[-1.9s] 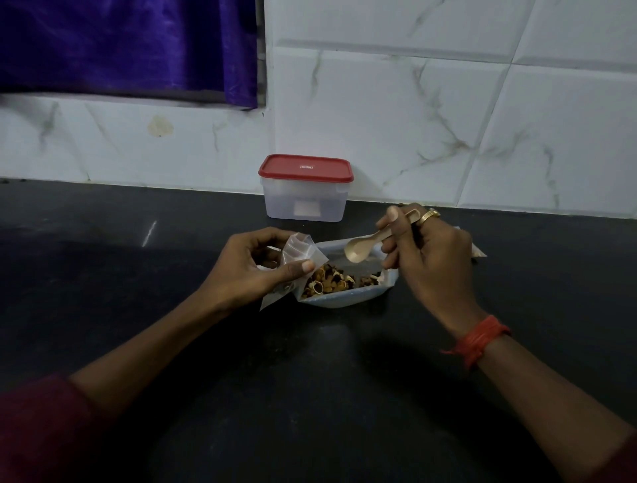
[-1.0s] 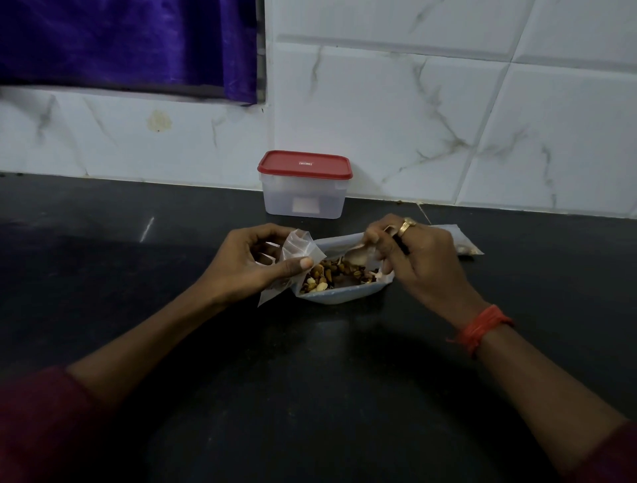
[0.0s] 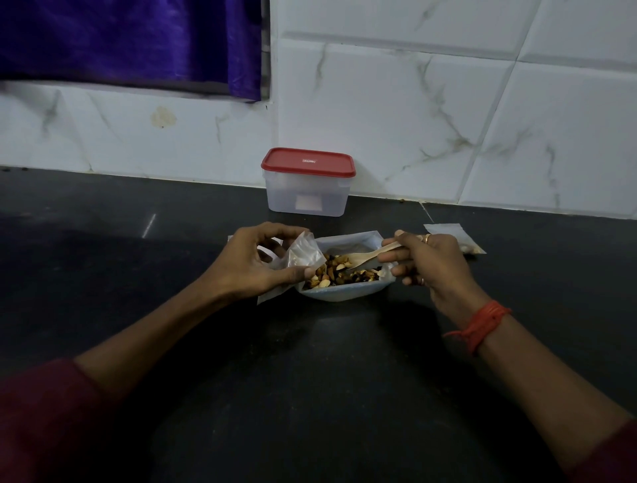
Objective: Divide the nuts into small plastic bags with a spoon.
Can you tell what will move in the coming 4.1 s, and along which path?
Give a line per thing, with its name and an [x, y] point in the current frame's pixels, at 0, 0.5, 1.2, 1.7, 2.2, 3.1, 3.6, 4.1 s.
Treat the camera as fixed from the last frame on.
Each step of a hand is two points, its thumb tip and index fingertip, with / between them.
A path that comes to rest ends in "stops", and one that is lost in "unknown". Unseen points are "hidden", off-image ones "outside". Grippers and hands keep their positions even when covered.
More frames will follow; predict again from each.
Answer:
small wooden spoon: [374, 254] [375, 252] [336, 234] [376, 228] [366, 246] [362, 254] [364, 253] [369, 238]
small clear zip bag: [298, 260] [298, 259] [292, 259] [287, 235] [289, 261] [291, 256] stops
left hand: [308, 269]/[306, 228] [312, 267]/[308, 228] [311, 261]/[303, 220] [302, 240]/[283, 191] [306, 268]/[300, 219] [303, 268]/[300, 232] [304, 257]/[303, 231] [310, 264]/[303, 236]
right hand: [397, 231]/[383, 244] [401, 235]/[385, 245] [357, 227]/[342, 224] [398, 206]/[383, 214] [378, 228]/[371, 235] [378, 238]/[368, 245] [378, 236]/[367, 246] [395, 223]/[378, 229]

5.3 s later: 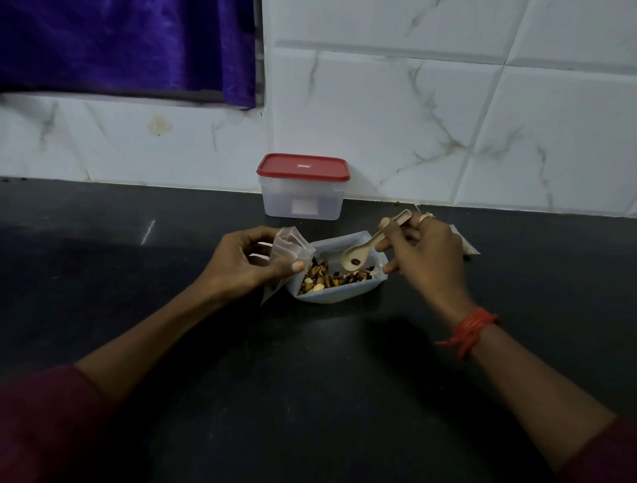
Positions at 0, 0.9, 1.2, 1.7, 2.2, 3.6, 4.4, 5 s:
small wooden spoon: [375, 239] [366, 257] [379, 250] [367, 254] [362, 260] [354, 248] hidden hidden
small clear zip bag: [286, 257] [288, 261] [290, 261] [290, 261] [290, 261] [298, 249] [319, 289] [324, 275]
left hand: [298, 265]/[295, 236] [302, 268]/[299, 240] [302, 271]/[299, 241] [302, 268]/[299, 241] [303, 268]/[301, 241] [299, 245]/[308, 224] [308, 236]/[309, 221] [338, 278]/[335, 267]
right hand: [388, 217]/[385, 232] [385, 236]/[374, 251] [393, 230]/[382, 244] [385, 232]/[372, 246] [385, 244]/[373, 251] [370, 236]/[365, 232] [347, 267]/[339, 267] [348, 240]/[341, 239]

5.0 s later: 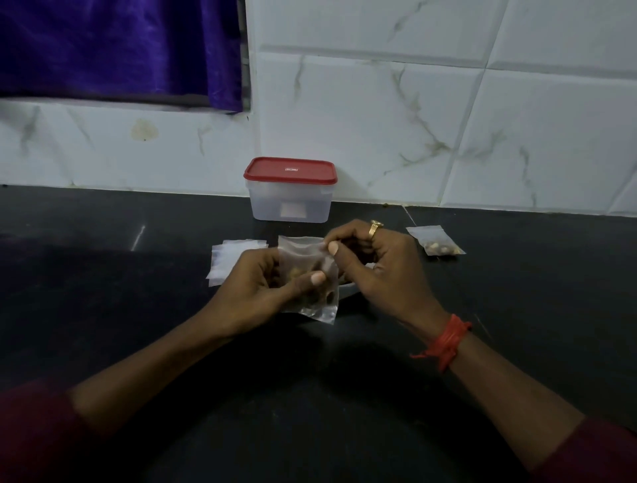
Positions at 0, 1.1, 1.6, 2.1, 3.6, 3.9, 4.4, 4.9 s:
small clear zip bag: [309, 278] [307, 277] [301, 294] [303, 299] [286, 264] [293, 233] [411, 209] [410, 236]
left hand: [322, 280]/[320, 270] [307, 263]/[314, 261] [304, 263]/[306, 254] [307, 265]/[309, 260] [279, 238]/[283, 237] [270, 232]/[274, 226] [269, 233]/[260, 213] [238, 229]/[232, 214]
right hand: [332, 243]/[326, 242] [329, 250]/[325, 233] [316, 262]/[320, 257] [316, 268]/[319, 263] [333, 241]/[342, 257] [318, 248]/[334, 230] [424, 218]/[429, 206] [415, 236]/[406, 222]

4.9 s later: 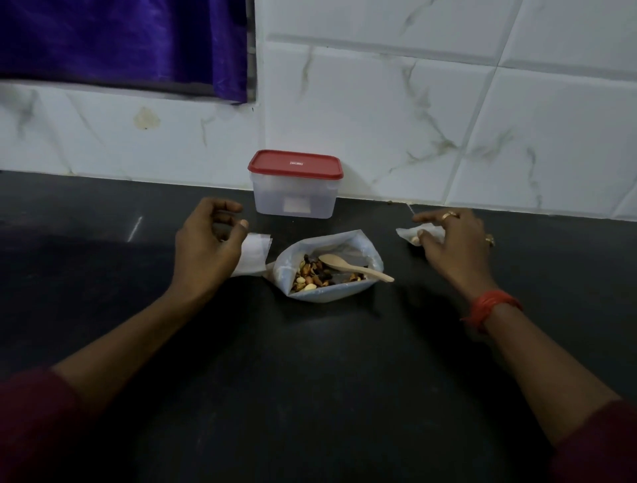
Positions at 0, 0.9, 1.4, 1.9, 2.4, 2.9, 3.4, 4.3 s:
small clear zip bag: [420, 234] [428, 223] stops
small clear zip bag: [252, 253] [244, 250] [293, 242] [317, 239] [297, 236] [291, 229] [289, 230] [313, 233]
left hand: [243, 222]/[238, 207] [242, 237]/[241, 231] [259, 217]/[269, 227] [303, 242]/[298, 232] [314, 261]/[306, 252] [315, 261]/[305, 245] [307, 253]/[305, 252] [286, 237]/[277, 213]
right hand: [423, 234]/[413, 220] [358, 257]/[348, 240] [332, 243]/[325, 230] [328, 251]/[329, 249] [318, 269]/[306, 255] [315, 268]/[306, 245] [311, 270]/[308, 238] [351, 245]/[326, 239]

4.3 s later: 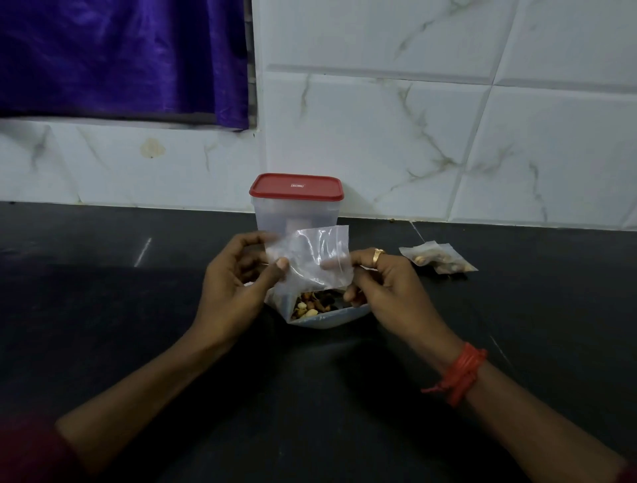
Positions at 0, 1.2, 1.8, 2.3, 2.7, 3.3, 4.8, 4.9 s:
small wooden spoon: hidden [355, 285] [358, 284] [348, 278] [358, 283] [348, 278] [357, 257] [352, 254]
small clear zip bag: [312, 259] [277, 272] [280, 278] stops
left hand: [285, 263]/[276, 239] [296, 288]/[288, 235] [301, 295]/[293, 248] [299, 297]/[288, 239] [300, 301]/[292, 245] [298, 301]/[281, 267] [302, 302]/[290, 246] [304, 303]/[291, 246]
right hand: [351, 269]/[325, 264] [366, 282]/[376, 277] [369, 289]/[377, 277] [362, 287]/[355, 273] [374, 275]/[372, 272] [369, 259]/[356, 267] [391, 240]/[378, 246] [386, 238]/[372, 243]

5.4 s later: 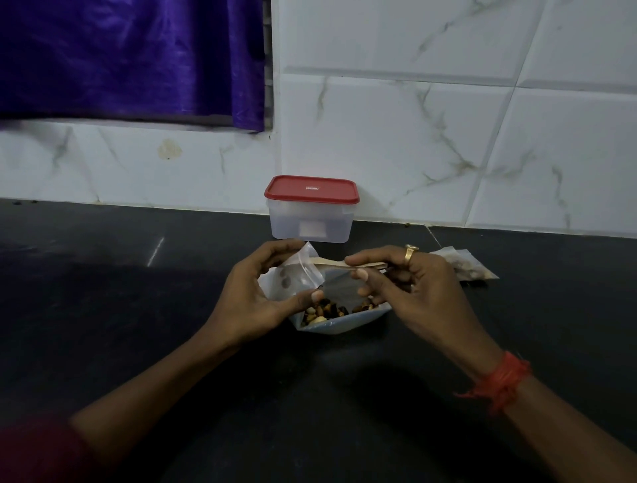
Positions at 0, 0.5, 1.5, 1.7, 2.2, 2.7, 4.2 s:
small wooden spoon: [338, 263] [343, 252] [380, 280] [374, 283] [362, 291] [370, 286] [371, 245]
small clear zip bag: [295, 275] [289, 271] [297, 279] [296, 277] [296, 277] [295, 276] [286, 262]
left hand: [318, 296]/[305, 240] [315, 283]/[298, 239] [313, 284]/[303, 244] [310, 279]/[303, 246] [309, 282]/[306, 249] [307, 277]/[304, 248] [305, 267]/[288, 236]
right hand: [361, 274]/[350, 257] [371, 263]/[361, 242] [391, 259]/[389, 268] [386, 262]/[385, 277] [380, 274]/[365, 279] [389, 271]/[375, 274] [398, 245]/[386, 238]

